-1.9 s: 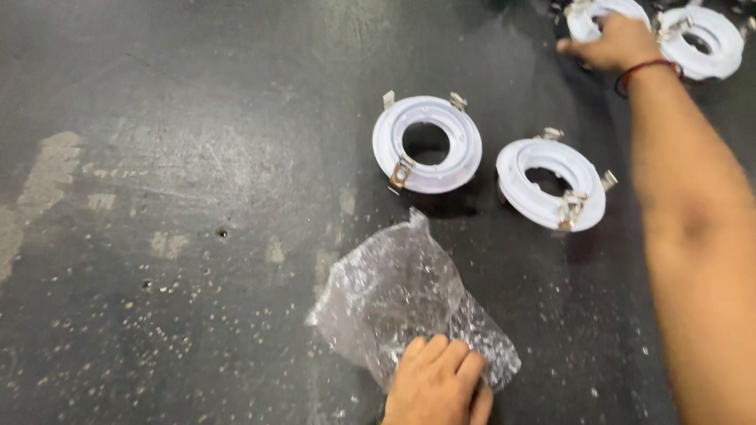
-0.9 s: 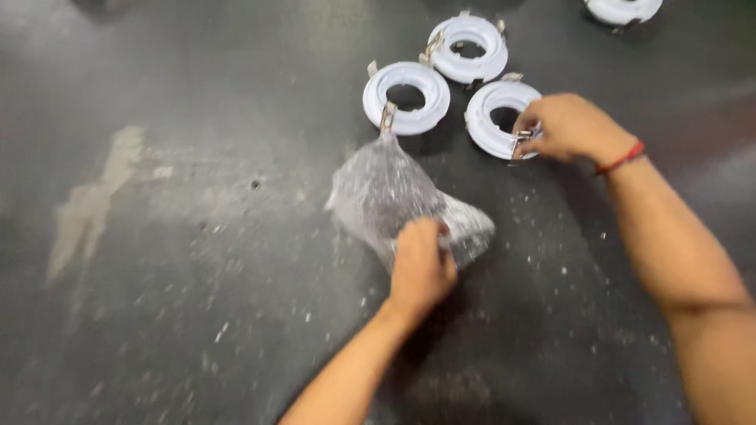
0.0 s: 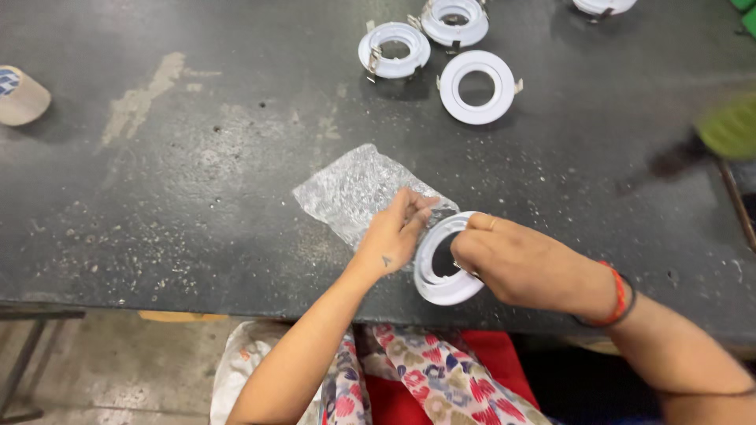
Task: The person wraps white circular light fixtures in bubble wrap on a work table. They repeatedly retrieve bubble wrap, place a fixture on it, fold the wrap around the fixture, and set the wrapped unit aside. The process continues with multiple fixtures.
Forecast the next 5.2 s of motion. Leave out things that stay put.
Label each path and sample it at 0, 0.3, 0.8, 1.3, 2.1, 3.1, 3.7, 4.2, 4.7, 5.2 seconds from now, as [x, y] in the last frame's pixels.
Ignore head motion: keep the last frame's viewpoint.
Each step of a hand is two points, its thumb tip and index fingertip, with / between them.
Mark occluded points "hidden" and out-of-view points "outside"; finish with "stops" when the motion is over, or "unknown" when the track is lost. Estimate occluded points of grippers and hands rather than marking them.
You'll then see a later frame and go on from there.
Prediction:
white ring light fixture: [454, 257] [463, 251] [451, 262] [401, 223] [372, 204] [414, 232] [413, 287] [416, 263] [413, 241] [410, 231]
clear bubble wrap pouch: [369, 201] [359, 201] [378, 207] [411, 231] [382, 221] [432, 208] [411, 283] [416, 259] [415, 240] [412, 231]
left hand: [421, 209]/[417, 205] [411, 217]/[407, 216] [431, 230]/[430, 222] [447, 298]/[441, 268] [350, 297]/[362, 273] [422, 256]/[412, 196] [420, 276]/[419, 244] [424, 251]/[419, 206] [414, 233]/[424, 196] [407, 239]/[407, 209]
right hand: [471, 270]/[467, 266] [489, 277]/[496, 280] [467, 288]/[483, 295] [419, 271]/[416, 243] [393, 274]/[390, 234] [442, 211]/[443, 204] [445, 293]/[455, 269] [442, 244]/[447, 225] [430, 250]/[442, 237] [439, 227]/[427, 210]

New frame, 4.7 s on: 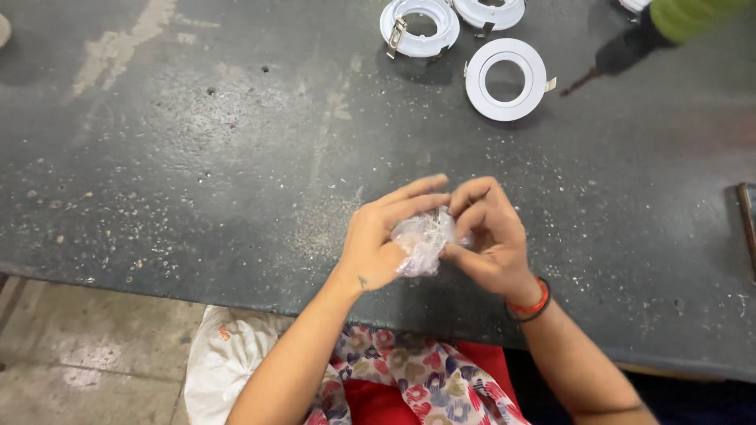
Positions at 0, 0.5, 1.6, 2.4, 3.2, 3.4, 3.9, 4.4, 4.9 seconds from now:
white ring light fixture: [423, 242] [421, 230] hidden hidden hidden hidden hidden [698, 99] [698, 99]
clear bubble wrap pouch: [423, 240] [421, 229] hidden hidden hidden hidden hidden [700, 100] [700, 100]
clear bubble wrap pouch: hidden hidden hidden hidden hidden [259, 397] [385, 252] [428, 212] [448, 168]
left hand: [425, 235]/[439, 195] [415, 238]/[421, 208] [202, 378]/[212, 375] [253, 396]/[237, 389] [275, 395]/[268, 397] [242, 401]/outside [362, 282]/[339, 294] [374, 235]/[359, 206] [338, 209]/[303, 192]
right hand: [438, 253]/[453, 241] [450, 229]/[441, 211] unknown

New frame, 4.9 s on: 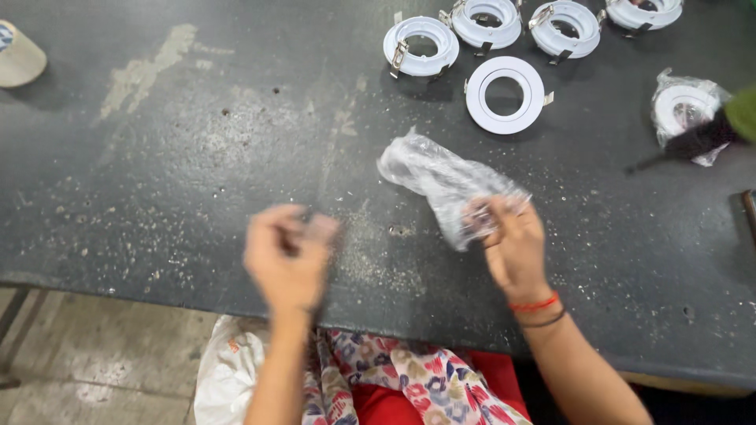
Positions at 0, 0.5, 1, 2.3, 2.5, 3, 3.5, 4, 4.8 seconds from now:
white ring light fixture: [504, 96] [504, 96] [504, 96] [506, 98] [503, 97] [511, 221] [456, 280] [450, 271] [416, 216]
clear bubble wrap pouch: [449, 187] [417, 198] [417, 225] [358, 189] [354, 189] [364, 180] [401, 189] [418, 193] [420, 201]
left hand: [342, 229]/[309, 213] [399, 250]/[397, 240] [492, 354]/[493, 336] [389, 222]/[393, 208] [391, 219]/[387, 209] [398, 198]/[406, 185] [424, 211]/[431, 205] [461, 238]/[468, 221] [442, 279]/[435, 245]
right hand: [497, 201]/[489, 195] [440, 255]/[430, 227] [342, 204]/[338, 153] [548, 83]/[558, 82] [499, 91]/[513, 78] [545, 237]/[535, 205] [483, 332]/[459, 303] [467, 320]/[442, 301] [423, 269]/[420, 236]

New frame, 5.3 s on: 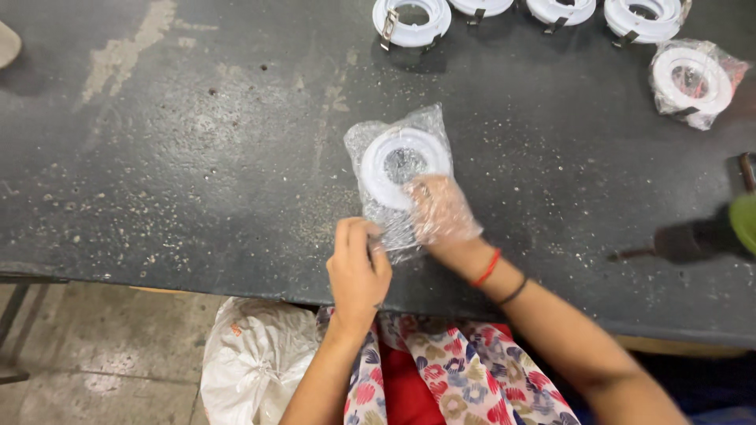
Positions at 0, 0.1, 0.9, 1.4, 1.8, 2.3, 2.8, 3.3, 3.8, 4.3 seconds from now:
white ring light fixture: [405, 169] [389, 169] [382, 168] [433, 203] [424, 265] [409, 275] [413, 255] [408, 261] [657, 140] [690, 73]
clear bubble wrap pouch: [409, 183] [401, 180] [387, 192] [434, 176] [435, 256] [408, 275] [413, 254] [409, 258] [654, 137] [686, 70]
left hand: [377, 247]/[380, 232] [368, 249]/[372, 235] [337, 254]/[330, 207] [464, 227]/[440, 171] [448, 280]/[445, 238] [426, 275]/[430, 225] [403, 251]/[405, 220] [393, 274]/[392, 248] [338, 239]/[332, 226] [348, 242]/[342, 231]
right hand: [416, 205]/[406, 185] [403, 206]/[393, 183] [451, 243]/[451, 202] [465, 171]/[464, 162] [488, 252]/[486, 237] [434, 282]/[443, 256] [434, 262]/[423, 245] [417, 314]/[429, 280] [627, 168]/[681, 151] [643, 87]/[657, 68]

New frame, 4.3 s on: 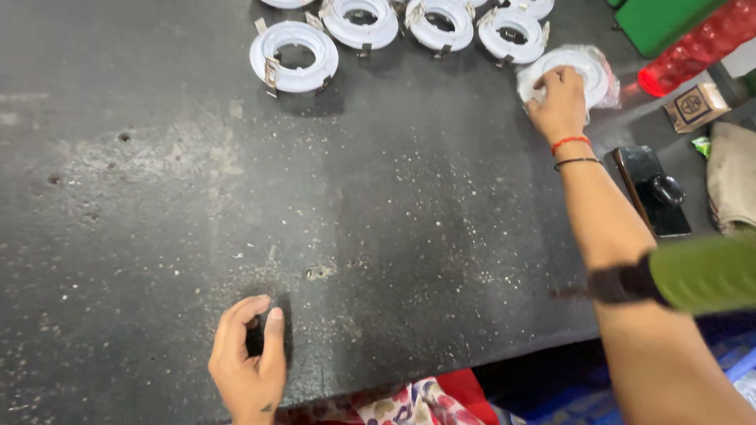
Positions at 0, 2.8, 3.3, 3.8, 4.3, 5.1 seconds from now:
clear bubble wrap pouch: [554, 83] hidden [559, 100] stops
clear bubble wrap pouch: hidden hidden hidden outside [332, 278] [311, 265]
left hand: [273, 312]/[263, 303] outside outside outside [270, 267]/[261, 302] [250, 235]/[227, 243]
right hand: [524, 97]/[531, 80] [431, 183]/[439, 181] [425, 194]/[429, 184] [410, 209]/[414, 196] [369, 277]/[364, 265] [398, 245]/[414, 255]

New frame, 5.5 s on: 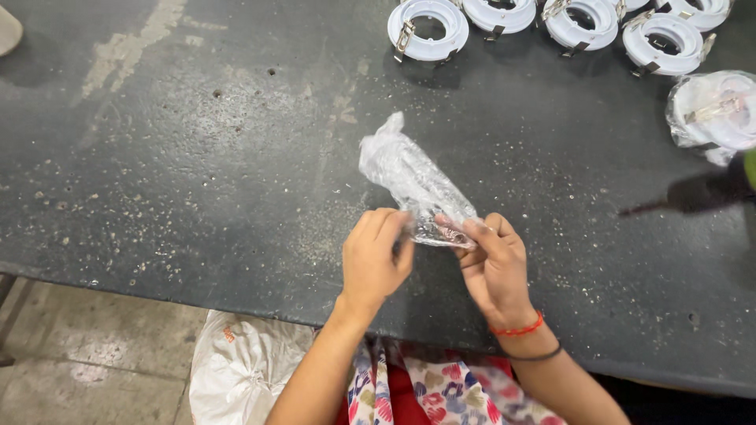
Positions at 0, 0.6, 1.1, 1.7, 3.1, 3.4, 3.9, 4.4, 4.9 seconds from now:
white ring light fixture: [428, 28] [428, 28] [428, 28] [428, 28] [440, 80] [477, 244] [450, 255] [440, 183] [442, 188]
clear bubble wrap pouch: [413, 183] [433, 226] [393, 176] [424, 218] [383, 165] [382, 161] [406, 181] [453, 198] [440, 205]
left hand: [416, 241]/[415, 220] [452, 299]/[449, 302] [415, 265]/[398, 264] [389, 196]/[379, 155] [396, 170]/[404, 158] [410, 171]/[419, 162] [465, 226]/[476, 204] [466, 279]/[469, 238] [403, 253]/[400, 244]
right hand: [477, 223]/[487, 235] [413, 215]/[413, 175] [342, 171]/[354, 120] [437, 258]/[437, 219] [438, 137]/[453, 100] [489, 307]/[480, 270] [468, 309]/[454, 279] [430, 252]/[442, 217] [437, 231]/[454, 201]

